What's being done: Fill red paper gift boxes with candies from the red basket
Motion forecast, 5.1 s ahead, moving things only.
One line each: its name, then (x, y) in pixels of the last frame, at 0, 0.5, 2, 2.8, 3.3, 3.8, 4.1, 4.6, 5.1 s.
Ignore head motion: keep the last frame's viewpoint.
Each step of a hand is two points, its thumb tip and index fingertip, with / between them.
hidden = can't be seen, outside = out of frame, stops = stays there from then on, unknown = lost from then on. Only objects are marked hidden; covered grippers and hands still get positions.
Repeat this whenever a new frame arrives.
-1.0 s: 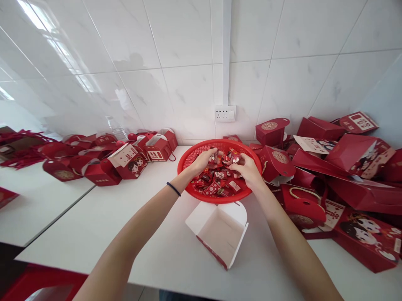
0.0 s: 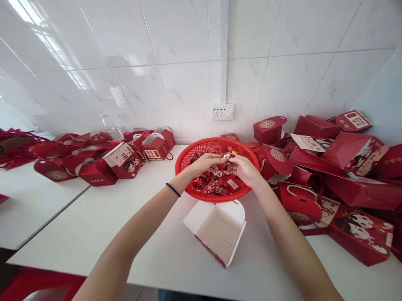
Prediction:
red and white wrapped candy: hidden hidden (230, 186) (223, 157) hidden hidden hidden hidden hidden
left hand: (228, 161)/(226, 163) (216, 166)/(214, 168) (230, 192)/(232, 188) (228, 164)/(228, 158) (200, 170)/(204, 167) (202, 173)/(205, 170) (207, 179)/(205, 177) (217, 167)/(218, 164) (218, 165)/(218, 161)
right hand: (227, 159)/(225, 158) (231, 154)/(233, 155) (230, 155)/(231, 153) (232, 153)/(233, 153) stops

